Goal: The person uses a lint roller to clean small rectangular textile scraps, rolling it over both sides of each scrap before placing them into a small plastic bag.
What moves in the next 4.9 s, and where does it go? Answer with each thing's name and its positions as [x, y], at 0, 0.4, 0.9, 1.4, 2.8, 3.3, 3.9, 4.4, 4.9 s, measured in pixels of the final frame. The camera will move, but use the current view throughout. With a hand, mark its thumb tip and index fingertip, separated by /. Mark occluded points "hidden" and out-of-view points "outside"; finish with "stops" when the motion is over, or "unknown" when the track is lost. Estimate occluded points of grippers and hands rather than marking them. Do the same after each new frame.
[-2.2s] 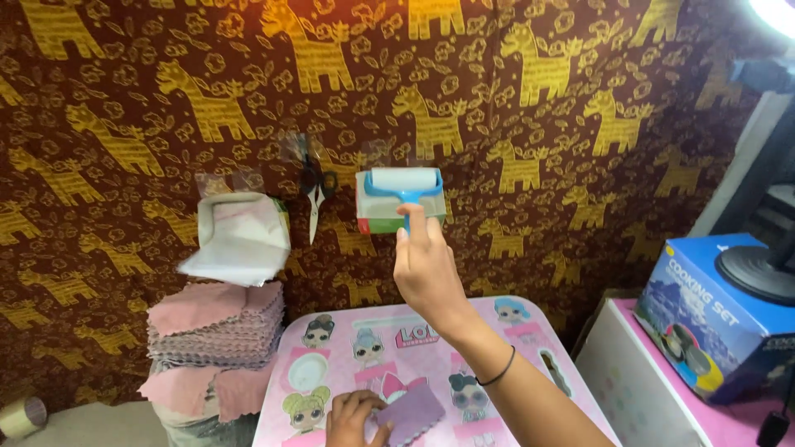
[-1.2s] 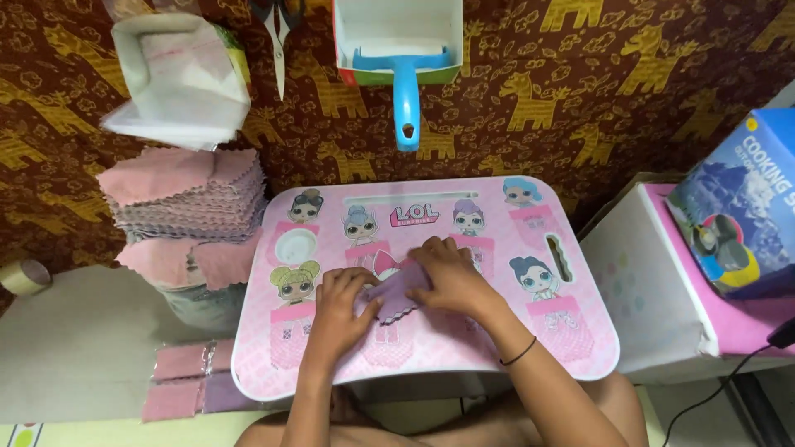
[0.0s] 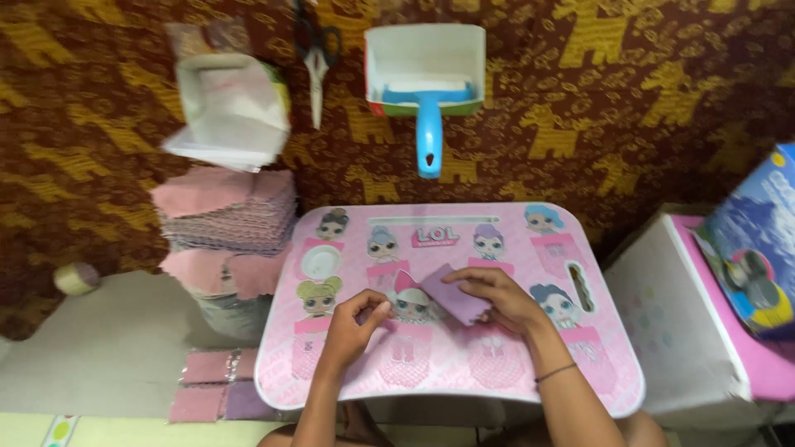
purple cloth scrap: [455, 296] [455, 291] [455, 284] [456, 282] [458, 294] [457, 292] [480, 255] [468, 266] [470, 269]
small clear plastic bag: hidden hidden hidden hidden [418, 302] [440, 299] [412, 298] [414, 300] [416, 293]
left hand: [388, 309]/[390, 308] [285, 210]/[281, 189] [208, 153]/[218, 135] [232, 158]/[229, 147] [411, 303]/[412, 288] [429, 302]/[427, 296] [415, 330]/[410, 316] [398, 287]/[393, 264] [394, 276]/[401, 273]
right hand: [464, 288]/[446, 280] [465, 287]/[448, 275] [464, 280]/[445, 269] [465, 277]/[445, 268] [460, 293]/[460, 293] [457, 280]/[463, 292] [496, 255]/[475, 248] [471, 270]/[463, 263] [469, 276]/[463, 265]

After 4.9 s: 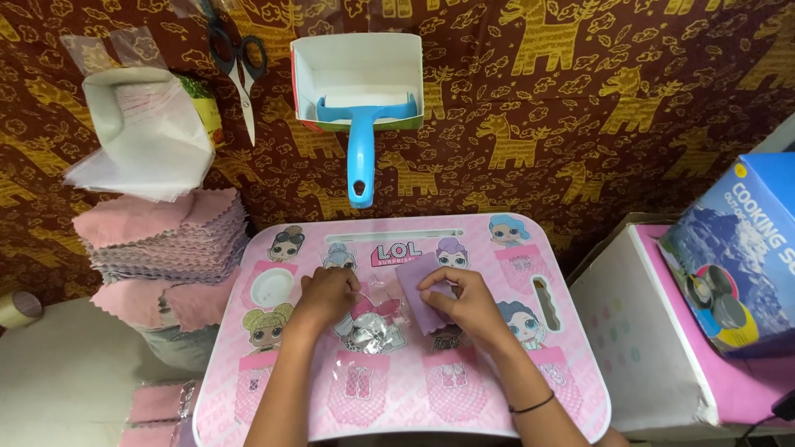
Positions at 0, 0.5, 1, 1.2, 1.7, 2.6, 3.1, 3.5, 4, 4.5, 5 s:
purple cloth scrap: [426, 293] [421, 261] [422, 261] [415, 270] [419, 296] [421, 307] [410, 281] [407, 281] [403, 283] [404, 285] [407, 305]
small clear plastic bag: [375, 317] [376, 300] [386, 296] [391, 300] [397, 301] [403, 316] [403, 285] [403, 280] [403, 279] [404, 281] [407, 299]
left hand: [352, 299]/[359, 294] [374, 288]/[374, 267] [388, 294]/[387, 271] [389, 295]/[395, 275] [389, 286]/[394, 279] [397, 304]/[404, 296] [399, 286]/[404, 278] [400, 283]/[403, 273] [393, 266]/[397, 258] [392, 265]/[393, 257] [397, 269]/[397, 265]
right hand: [425, 301]/[419, 289] [417, 262]/[422, 224] [415, 262]/[422, 228] [406, 271]/[411, 238] [412, 272]/[411, 258] [406, 291]/[405, 255] [412, 268]/[407, 260] [406, 275]/[401, 260] [406, 281]/[409, 260] [408, 277]/[408, 268] [407, 291]/[406, 292]

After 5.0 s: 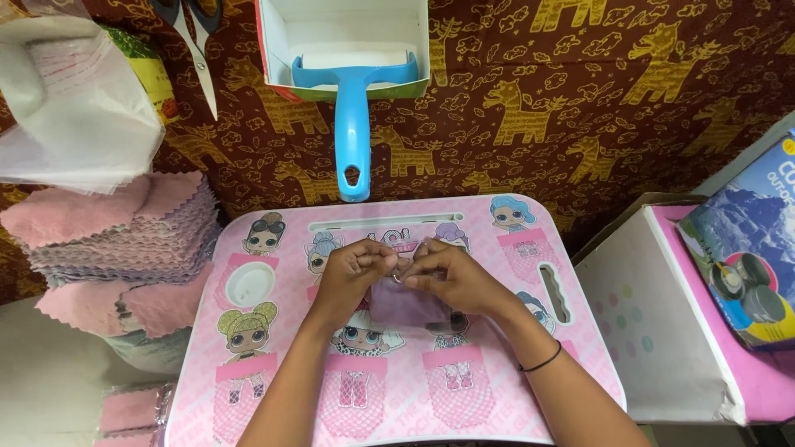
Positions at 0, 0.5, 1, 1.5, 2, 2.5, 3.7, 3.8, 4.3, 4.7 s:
purple cloth scrap: [407, 302] [406, 299] [410, 288] [409, 286] [410, 279] [410, 280] [413, 261] [414, 264] [409, 271] [405, 276]
small clear plastic bag: [407, 294] [406, 290] [410, 281] [409, 281] [410, 276] [410, 276] [413, 259] [414, 261] [409, 271] [405, 276]
left hand: [395, 260]/[394, 255] [391, 254]/[390, 247] [390, 265]/[390, 241] [383, 266]/[390, 249] [362, 247]/[387, 239] [380, 270]/[388, 244] [398, 260]/[403, 248] [398, 261]/[404, 246] [386, 257]/[384, 247] [385, 267]/[384, 260]
right hand: [407, 286]/[406, 286] [407, 282]/[412, 288] [402, 276]/[433, 199] [430, 257]/[415, 242] [446, 263]/[421, 263] [434, 249]/[419, 221] [421, 252]/[434, 201] [421, 253]/[434, 197] [415, 275]/[416, 211] [417, 286]/[410, 222]

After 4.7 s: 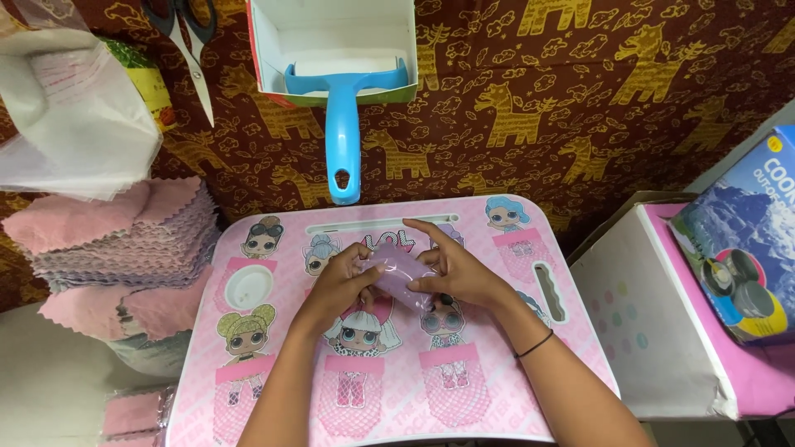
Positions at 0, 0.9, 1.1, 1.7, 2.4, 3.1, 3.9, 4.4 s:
purple cloth scrap: [400, 276] [396, 280] [374, 284] [98, 396] [186, 394] [186, 395] [143, 412] [143, 412]
small clear plastic bag: [400, 276] [396, 280] [374, 284] [98, 396] [186, 394] [186, 395] [143, 412] [143, 412]
left hand: [380, 268]/[380, 261] [378, 293]/[373, 266] [350, 298]/[341, 267] [82, 419]/[68, 403] [172, 408]/[155, 393] [176, 404]/[159, 379] [103, 357]/[80, 347] [70, 275]/[65, 256]
right hand: [412, 286]/[404, 223] [432, 251]/[410, 234] [431, 253]/[413, 246] [432, 254]/[421, 265] [441, 242]/[430, 256] [444, 244]/[432, 256] [437, 252]/[425, 262] [436, 252]/[420, 261]

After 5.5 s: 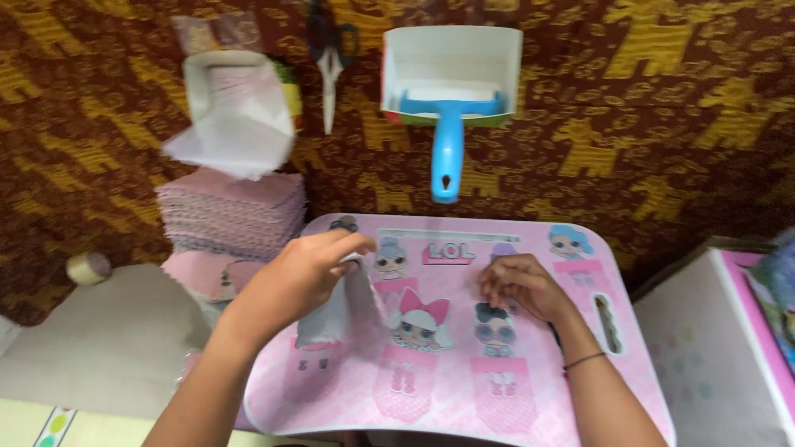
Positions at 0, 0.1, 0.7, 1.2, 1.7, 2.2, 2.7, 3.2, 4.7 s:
blue lint roller: [450, 115] [450, 115] [450, 115] [450, 115] [450, 115] [450, 115] [450, 115] [450, 115] [531, 288]
pink cloth scrap: [340, 304] [378, 310] [447, 331] [452, 339] [450, 339] [445, 331] [446, 325] [449, 321] [444, 333]
left hand: [348, 272]/[368, 250] [377, 270]/[396, 248] [437, 337]/[416, 328] [420, 360]/[416, 315] [428, 329]/[419, 315] [392, 328]/[400, 307] [391, 286]/[393, 275] [380, 280]/[387, 267] [386, 290]/[389, 285]
right hand: [496, 268]/[483, 279] [498, 269]/[484, 280] [500, 275]/[492, 288] [475, 306]/[466, 299] [476, 315]/[464, 296] [483, 312]/[480, 298] [498, 292]/[503, 296] [495, 274]/[502, 286] [543, 273]/[580, 295]

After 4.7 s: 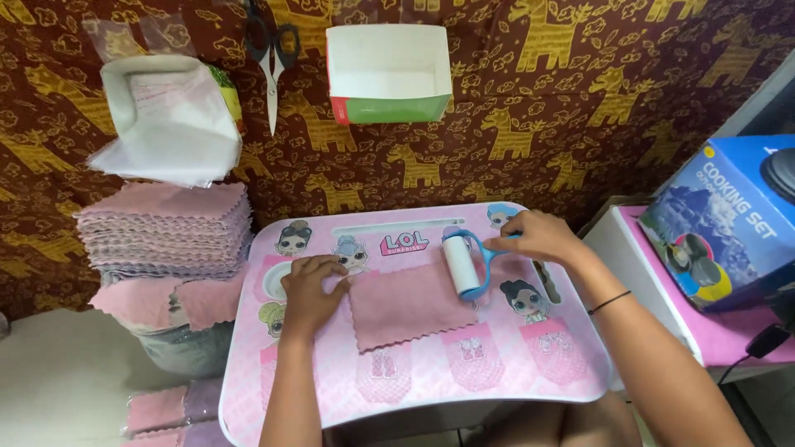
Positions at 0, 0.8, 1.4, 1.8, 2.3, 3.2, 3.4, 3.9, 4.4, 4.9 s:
blue lint roller: [479, 258] [375, 290] [466, 270] [491, 275] [441, 310] [497, 300] [504, 293] [471, 315] [446, 269] [466, 316]
left hand: [347, 282]/[350, 277] [323, 279]/[335, 261] [352, 282]/[351, 273] [353, 282]/[353, 274] [347, 282]/[350, 275] [347, 281]/[346, 278] stops
right hand: [489, 241]/[521, 255] [382, 278]/[408, 287] [476, 257]/[498, 273] [505, 258]/[531, 273] [450, 295]/[469, 304] [509, 290]/[537, 305] [524, 284]/[528, 292] [495, 353]/[493, 312] [457, 310]/[459, 268] [488, 368]/[485, 318]

